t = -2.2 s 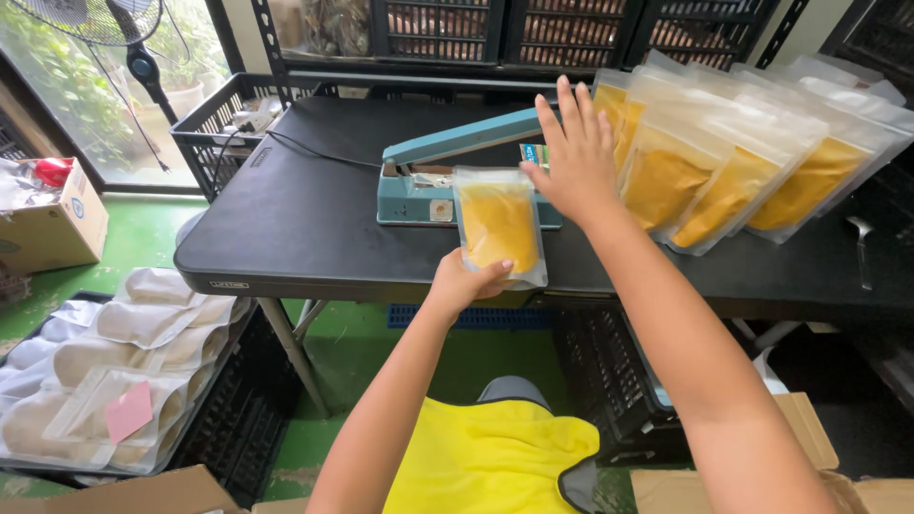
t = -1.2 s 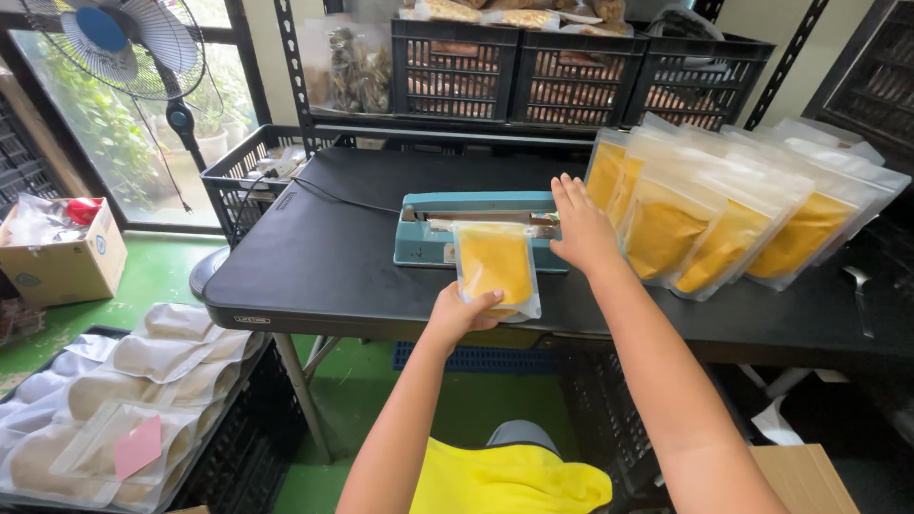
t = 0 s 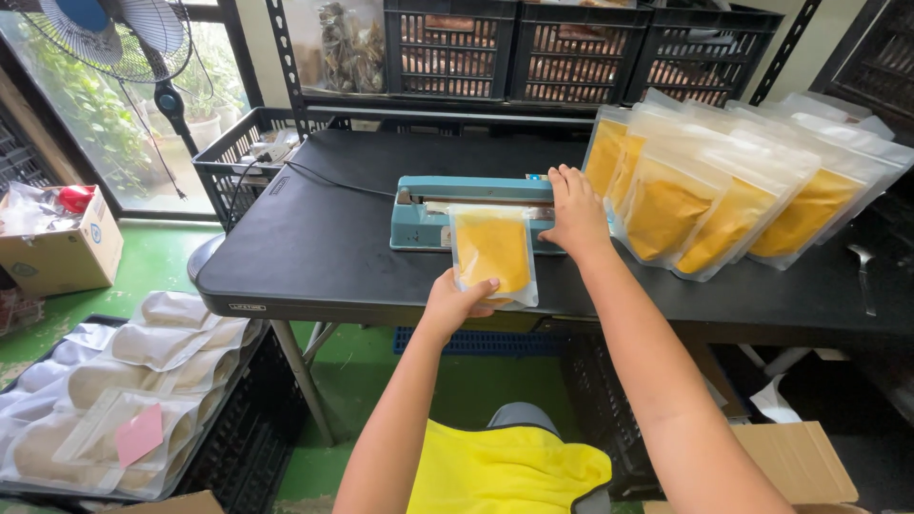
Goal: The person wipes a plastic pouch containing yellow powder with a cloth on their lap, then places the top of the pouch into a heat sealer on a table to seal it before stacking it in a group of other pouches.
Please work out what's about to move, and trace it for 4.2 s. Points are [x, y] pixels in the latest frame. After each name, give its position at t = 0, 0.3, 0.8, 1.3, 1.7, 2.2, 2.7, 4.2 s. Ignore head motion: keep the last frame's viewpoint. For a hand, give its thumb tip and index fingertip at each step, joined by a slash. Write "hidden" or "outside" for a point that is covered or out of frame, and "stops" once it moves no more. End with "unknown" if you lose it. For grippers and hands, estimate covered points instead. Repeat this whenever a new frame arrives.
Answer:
clear pouch of yellow powder: [493, 254] [492, 255] [490, 254] [490, 255] [491, 256] [491, 257] [492, 242] [759, 236]
teal heat sealer arm: [483, 187] [482, 187] [482, 188] [482, 188] [483, 188] [483, 188] [485, 166] [489, 168]
left hand: [500, 280]/[477, 274] [499, 280]/[477, 273] [501, 281]/[479, 273] [501, 282]/[478, 274] [502, 282]/[479, 274] [501, 282]/[478, 274] [499, 269]/[484, 266] [734, 332]/[737, 289]
right hand: [543, 238]/[551, 172] [543, 237]/[550, 171] [544, 234]/[553, 175] [544, 232]/[553, 178] [544, 233]/[553, 178] [545, 235]/[553, 176] [545, 203]/[549, 131] [785, 224]/[805, 212]

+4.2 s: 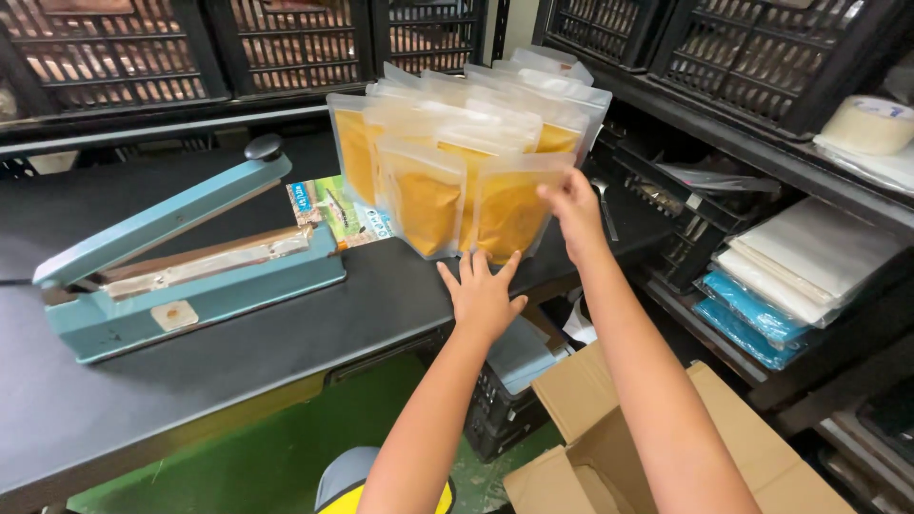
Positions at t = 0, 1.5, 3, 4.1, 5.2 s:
left hand: [523, 300]/[516, 255] [269, 351]/[250, 318] outside outside outside
right hand: [534, 183]/[546, 167] [280, 318]/[286, 252] outside outside outside

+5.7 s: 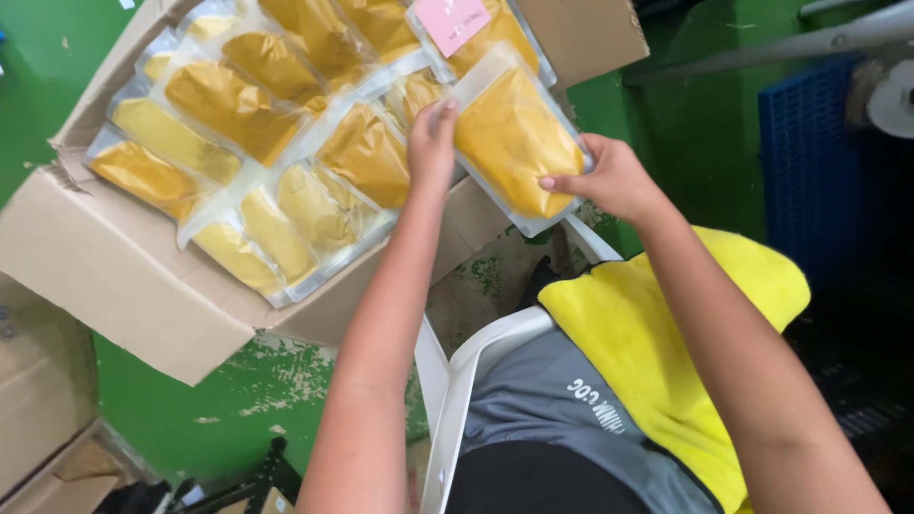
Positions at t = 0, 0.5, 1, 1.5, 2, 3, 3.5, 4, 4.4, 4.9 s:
clear pouch of yellow powder: [517, 140] [722, 208] [847, 384] outside outside outside [816, 478] [825, 490] [794, 465] [830, 500]
yellow cloth with dark trim: [668, 347] [668, 347] [668, 347] [668, 347] [652, 365] [645, 328] [666, 352] [655, 334] [642, 321] [663, 343]
left hand: [451, 105]/[443, 104] [672, 111]/[648, 139] [817, 272]/[807, 280] outside [895, 490]/[877, 488] outside [756, 506]/[738, 488] [743, 502]/[744, 495] [724, 485]/[723, 484] outside
right hand: [543, 189]/[556, 163] [708, 264]/[716, 232] [764, 405]/[776, 384] [810, 486]/[820, 452] [754, 478]/[765, 472] [708, 465]/[704, 467] [736, 484]/[748, 472] [712, 467]/[717, 455] [716, 456]/[708, 454] [752, 472]/[764, 466]

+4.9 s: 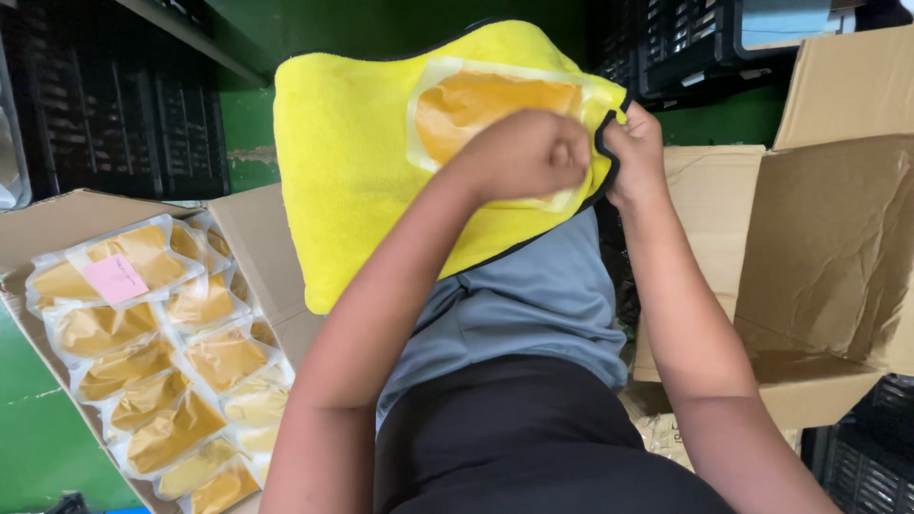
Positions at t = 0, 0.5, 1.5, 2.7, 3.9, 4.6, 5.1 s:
clear pouch of yellow powder: [500, 126] [507, 145] [494, 141] [491, 145] stops
left hand: [572, 173]/[581, 176] [594, 94]/[539, 106] [577, 84]/[537, 114] [567, 91]/[549, 119] [563, 89]/[546, 117] stops
right hand: [595, 118]/[591, 101] [593, 108]/[590, 125] [577, 108]/[575, 98] [583, 109]/[567, 103] [557, 116]/[567, 94] [576, 105]/[571, 86] [566, 111]/[570, 88]

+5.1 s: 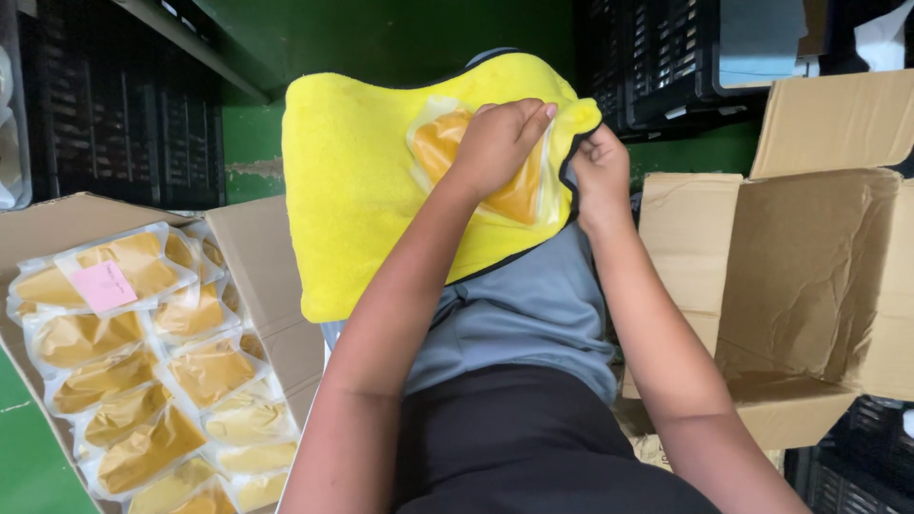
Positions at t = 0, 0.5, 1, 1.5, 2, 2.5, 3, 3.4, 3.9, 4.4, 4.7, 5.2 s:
clear pouch of yellow powder: [486, 161] [492, 148] [499, 87] [492, 196] [495, 196] [494, 194] [491, 198] [489, 193] [487, 193] [486, 201] [483, 200] [490, 196]
left hand: [554, 108]/[540, 137] [563, 90]/[532, 124] [579, 96]/[550, 104] [576, 269]/[563, 235] [558, 140]/[547, 138] [556, 139]/[542, 155] [562, 152]/[549, 160] [556, 146]/[545, 155] [555, 143]/[550, 153] [556, 144]/[539, 164] [552, 142]/[536, 160] [549, 141]/[536, 164]
right hand: [559, 133]/[563, 113] [537, 181]/[537, 168] [575, 173]/[577, 173] [580, 167]/[593, 135] [574, 162]/[571, 147] [571, 158]/[568, 149] [573, 164]/[573, 155] [563, 183]/[569, 152] [564, 165]/[559, 153] [563, 165]/[558, 151] [566, 158]/[553, 159] [594, 158]/[580, 156]

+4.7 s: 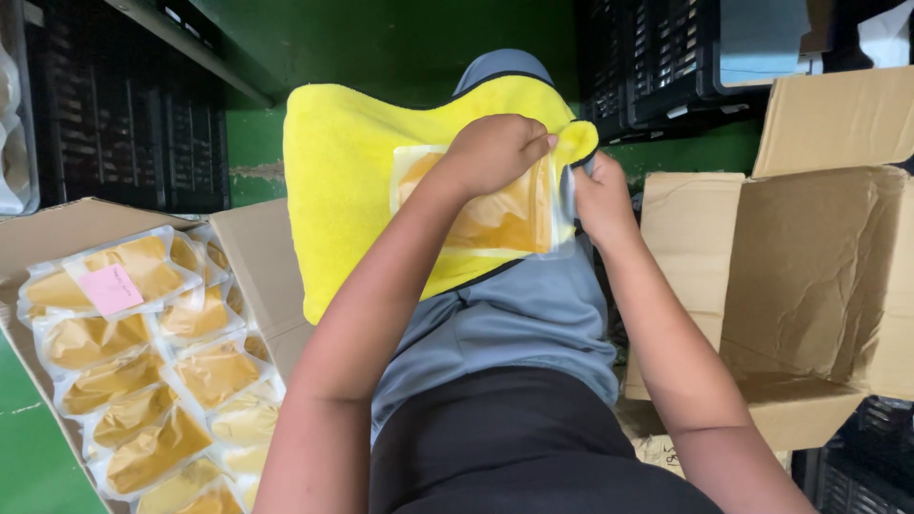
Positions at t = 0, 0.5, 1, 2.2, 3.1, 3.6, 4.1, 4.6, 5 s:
clear pouch of yellow powder: [483, 201] [489, 197] [490, 196] [496, 194] [499, 198] [497, 183] [509, 154] [486, 132] [491, 107]
yellow cloth with dark trim: [426, 197] [427, 198] [416, 192] [416, 192] [416, 192] [417, 215] [433, 252] stops
left hand: [550, 143]/[535, 161] [547, 142]/[535, 165] [547, 139]/[530, 165] [566, 130]/[533, 154] [565, 140]/[551, 162] [568, 145]/[547, 142] [538, 84]/[502, 119] [486, 67]/[442, 111] [450, 30]/[440, 83]
right hand: [566, 159]/[552, 160] [594, 158]/[579, 157] [632, 183]/[621, 172] [609, 339]/[599, 342] [676, 311]/[683, 287] [591, 159]/[609, 127] [692, 274]/[685, 242] [548, 122]/[552, 121] [605, 78]/[554, 40]

